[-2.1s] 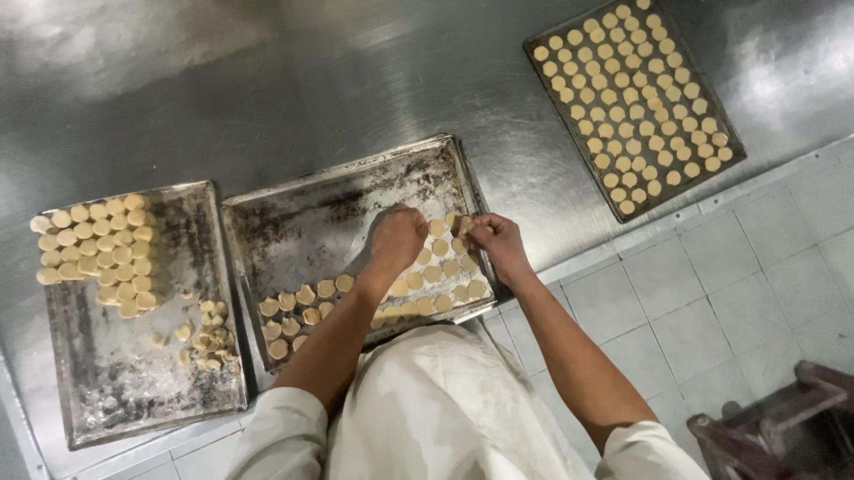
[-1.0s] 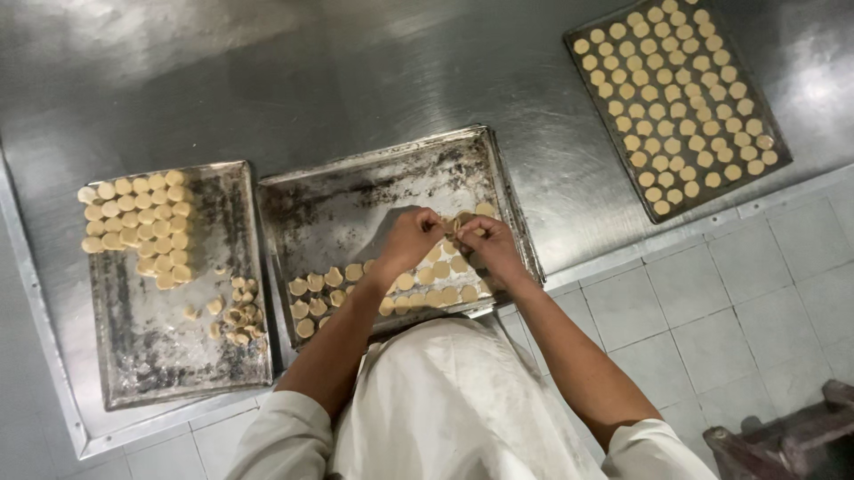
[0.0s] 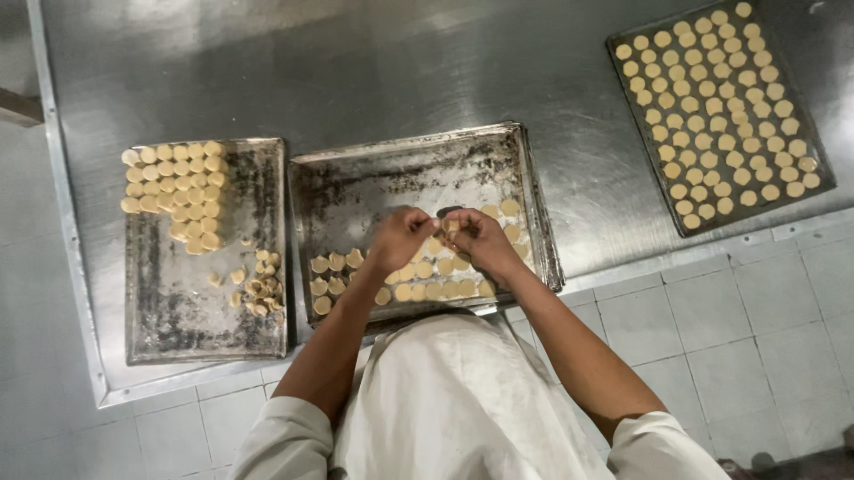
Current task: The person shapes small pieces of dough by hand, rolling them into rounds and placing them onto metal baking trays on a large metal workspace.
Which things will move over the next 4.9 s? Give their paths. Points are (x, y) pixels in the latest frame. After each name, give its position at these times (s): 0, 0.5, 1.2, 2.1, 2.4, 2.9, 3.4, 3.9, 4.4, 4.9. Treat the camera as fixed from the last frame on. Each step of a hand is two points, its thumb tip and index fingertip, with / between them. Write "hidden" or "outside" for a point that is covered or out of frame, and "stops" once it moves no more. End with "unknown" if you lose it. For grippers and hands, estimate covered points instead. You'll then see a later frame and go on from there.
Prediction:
small stack of dough rounds: (450, 229) (448, 229) (449, 227) (408, 237) (391, 242) (375, 249) hidden hidden hidden hidden
small stack of dough rounds: hidden hidden hidden hidden hidden hidden hidden (235, 260) (236, 240) (343, 253)
left hand: (436, 223)/(429, 229) (442, 231)/(442, 235) (433, 226)/(434, 226) (389, 235)/(392, 232) (381, 242)/(383, 240) (373, 251)/(369, 251) (281, 253)/(275, 252) (241, 265)/(222, 256) (253, 247)/(229, 232) (326, 268)/(321, 235)
right hand: (451, 235)/(446, 221) (453, 234)/(447, 222) (460, 226)/(463, 223) (422, 236)/(421, 239) (401, 241)/(400, 246) (386, 244)/(377, 249) (389, 260)/(387, 255) (373, 275)/(370, 273) (376, 280)/(373, 278) (348, 265)/(347, 244)

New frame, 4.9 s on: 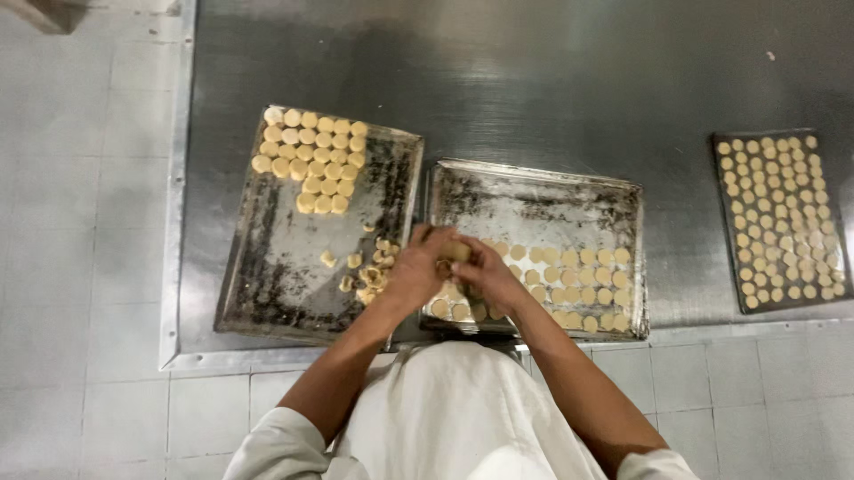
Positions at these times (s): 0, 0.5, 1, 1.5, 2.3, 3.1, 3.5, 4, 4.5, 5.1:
small stack of dough rounds: (456, 251) (487, 228) (486, 222) (503, 221) (538, 216) (555, 216) (566, 219) (574, 221) (588, 222) (611, 220)
left hand: (445, 262)/(450, 229) (471, 230)/(468, 229) (451, 211)/(454, 212) (475, 219)/(467, 225) (518, 209)/(507, 210) (541, 206)/(532, 210) (566, 214)/(561, 214) (574, 215)/(568, 218) (575, 215)/(567, 215) (607, 215)/(602, 216)
right hand: (454, 263)/(451, 242) (478, 233)/(477, 219) (482, 219)/(479, 214) (498, 227)/(495, 213) (537, 217)/(537, 209) (558, 219)/(563, 220) (567, 219)/(566, 222) (578, 221)/(573, 223) (595, 224)/(595, 223) (612, 226)/(610, 211)

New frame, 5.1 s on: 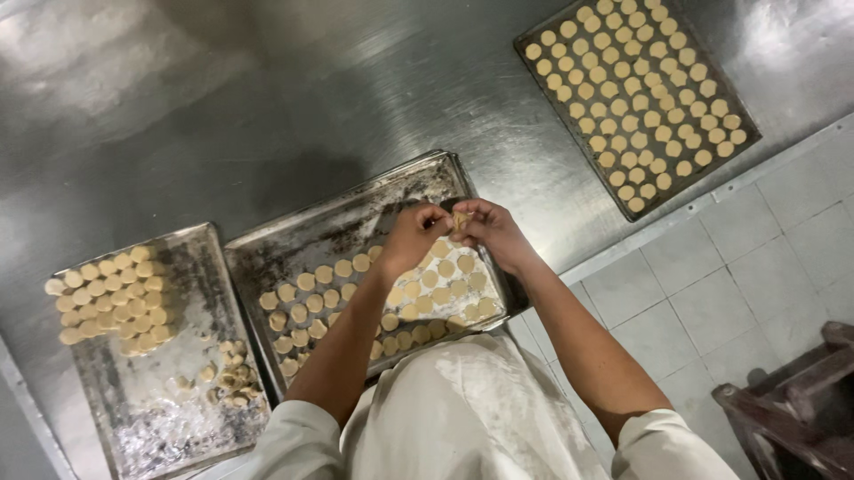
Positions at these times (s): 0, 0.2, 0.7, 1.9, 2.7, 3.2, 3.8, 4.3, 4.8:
small stack of dough rounds: (459, 221) (466, 215) (447, 212) (419, 219) (398, 228) (404, 224) (392, 234) (381, 242) (353, 252)
left hand: (449, 221)/(448, 221) (425, 216)/(428, 216) (432, 209)/(434, 209) (399, 221)/(396, 221) (392, 233)/(390, 233) (387, 234)/(384, 234) (375, 237)/(376, 238) (358, 250)/(354, 251) (342, 256)/(339, 259)
right hand: (462, 226)/(457, 211) (470, 219)/(466, 203) (454, 215)/(451, 202) (426, 220)/(420, 209) (402, 229)/(404, 231) (415, 226)/(404, 213) (401, 227)/(402, 230) (387, 241)/(386, 244) (362, 244)/(356, 251)

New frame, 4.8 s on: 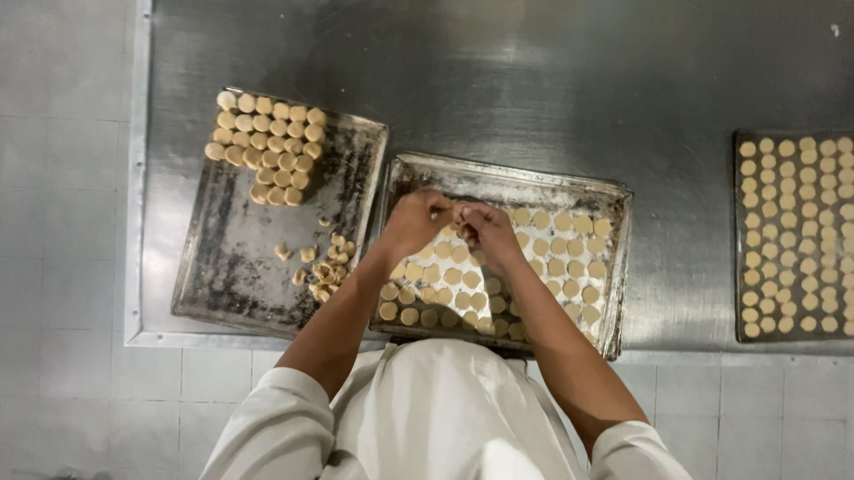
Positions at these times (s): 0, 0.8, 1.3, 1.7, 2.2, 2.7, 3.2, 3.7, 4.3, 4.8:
small stack of dough rounds: (260, 195) (260, 195) (272, 197) (263, 192) (422, 220) (428, 214) (430, 198) (450, 194) (472, 193) (497, 190)
left hand: (449, 212)/(442, 213) (264, 215)/(253, 183) (283, 206)/(275, 190) (272, 201)/(259, 176) (404, 233)/(408, 204) (387, 207)/(395, 207) (414, 193)/(414, 191) (434, 185)/(432, 185) (443, 186)/(433, 188) (450, 176)/(446, 178)
right hand: (467, 211)/(457, 214) (477, 295)/(472, 289) (441, 298)/(438, 294) (428, 286)/(424, 284) (415, 230)/(421, 209) (429, 212)/(429, 203) (431, 199)/(430, 189) (444, 194)/(444, 189) (463, 196)/(463, 183) (483, 187)/(485, 179)

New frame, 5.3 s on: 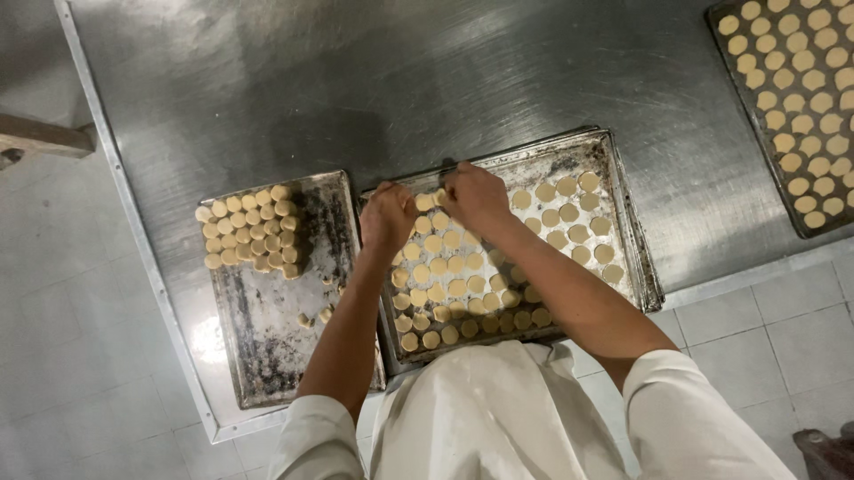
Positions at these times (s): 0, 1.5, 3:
small stack of dough rounds: (443, 197) (488, 188) (522, 171)
left hand: (412, 199)/(408, 205) (469, 189)/(458, 191) (489, 181)/(482, 180)
right hand: (442, 197)/(452, 195) (492, 183)/(495, 187) (510, 179)/(509, 163)

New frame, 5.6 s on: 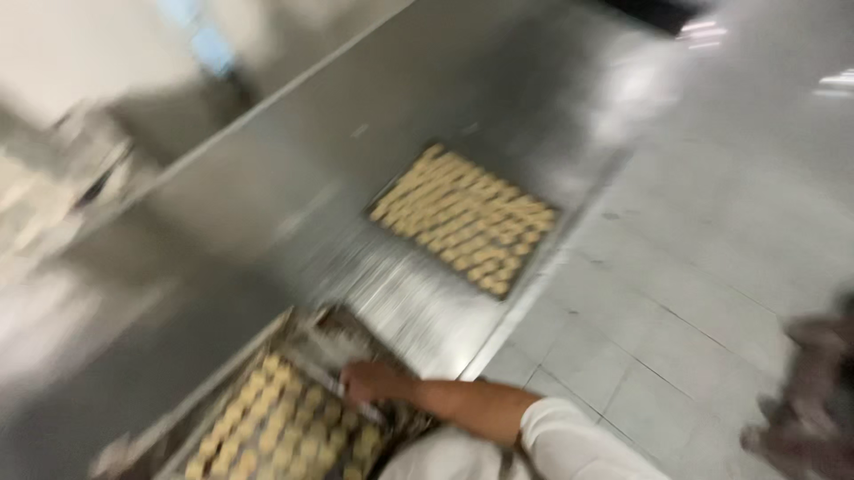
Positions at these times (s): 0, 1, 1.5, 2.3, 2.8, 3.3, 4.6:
metal baking tray with rows of dough rounds: (278, 433) outside (409, 237) (426, 243) stops
small stack of dough rounds: hidden hidden hidden hidden (325, 467) (385, 429) outside
right hand: (349, 390)/(348, 386) (356, 366)/(359, 365) (502, 270)/(506, 277) (414, 321)/(408, 307) (327, 462)/(320, 457) (384, 435)/(379, 420) outside/(321, 476)

